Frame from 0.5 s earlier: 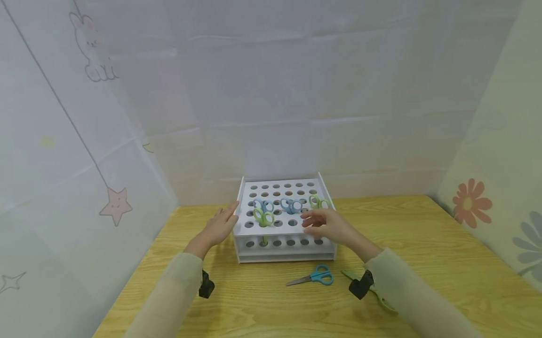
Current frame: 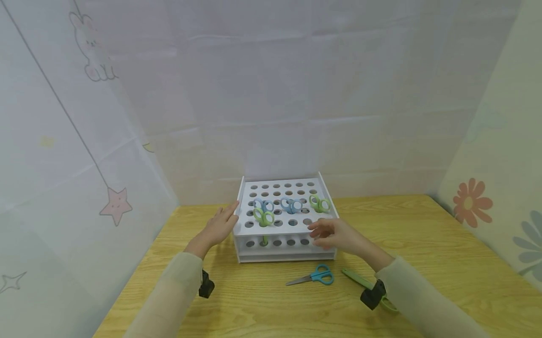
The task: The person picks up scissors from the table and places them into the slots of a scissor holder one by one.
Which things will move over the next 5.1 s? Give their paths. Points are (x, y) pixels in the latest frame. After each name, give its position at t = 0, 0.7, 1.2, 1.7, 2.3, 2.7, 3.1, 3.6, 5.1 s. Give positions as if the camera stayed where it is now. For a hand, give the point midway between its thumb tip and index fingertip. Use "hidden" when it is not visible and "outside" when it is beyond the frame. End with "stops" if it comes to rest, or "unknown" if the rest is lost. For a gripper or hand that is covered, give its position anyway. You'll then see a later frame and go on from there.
teal-handled scissors: (313, 277) (313, 277) (313, 277) (313, 277) (313, 278) (313, 278) (313, 278) (312, 275) (309, 233)
right hand: (317, 237) (325, 255) (327, 264) (327, 269) (325, 274) (324, 275) (323, 274) (323, 269) (320, 224)

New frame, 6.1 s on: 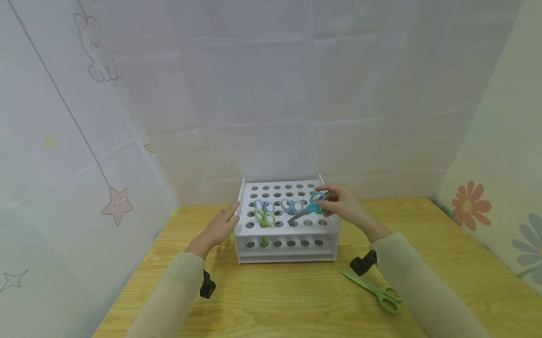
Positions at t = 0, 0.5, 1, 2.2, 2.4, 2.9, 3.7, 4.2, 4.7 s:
teal-handled scissors: (310, 208) (309, 208) (305, 208) (297, 215) (296, 217) (294, 219) stops
right hand: (322, 198) (318, 195) (313, 197) (302, 206) (300, 208) (299, 210) (299, 212) (305, 211) (314, 208)

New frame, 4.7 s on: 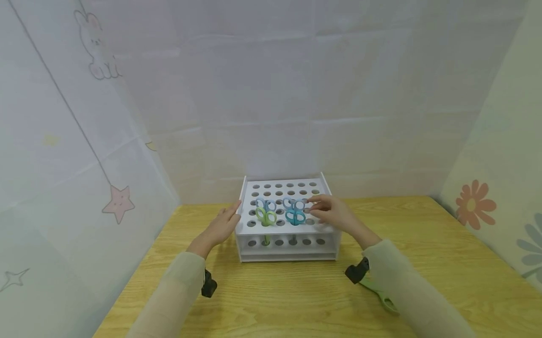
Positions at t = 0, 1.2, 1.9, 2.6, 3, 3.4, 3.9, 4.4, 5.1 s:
large light green scissors: (376, 290) (376, 290) (376, 290) (376, 290) (376, 290) (376, 290) (382, 292) (383, 285) (372, 267)
right hand: (316, 207) (357, 213) (369, 235) (375, 261) (377, 273) (377, 282) (376, 287) (377, 281) (370, 264)

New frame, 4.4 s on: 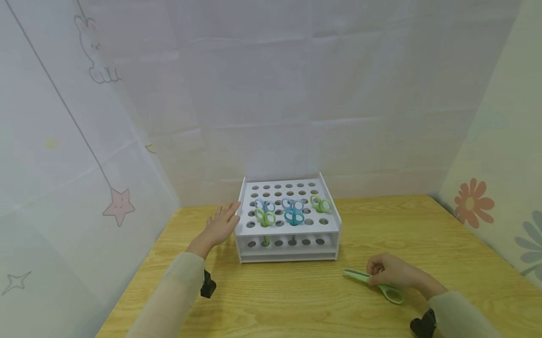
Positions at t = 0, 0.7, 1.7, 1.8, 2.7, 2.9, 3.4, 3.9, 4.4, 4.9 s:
large light green scissors: (377, 282) (368, 264) (356, 231) (355, 227) (349, 213) (350, 210) (349, 207) (346, 204) (344, 204) (341, 203)
right hand: (376, 280) (369, 263) (361, 230) (361, 226) (357, 210) (357, 205) (356, 200) (354, 196) (352, 196) (348, 197)

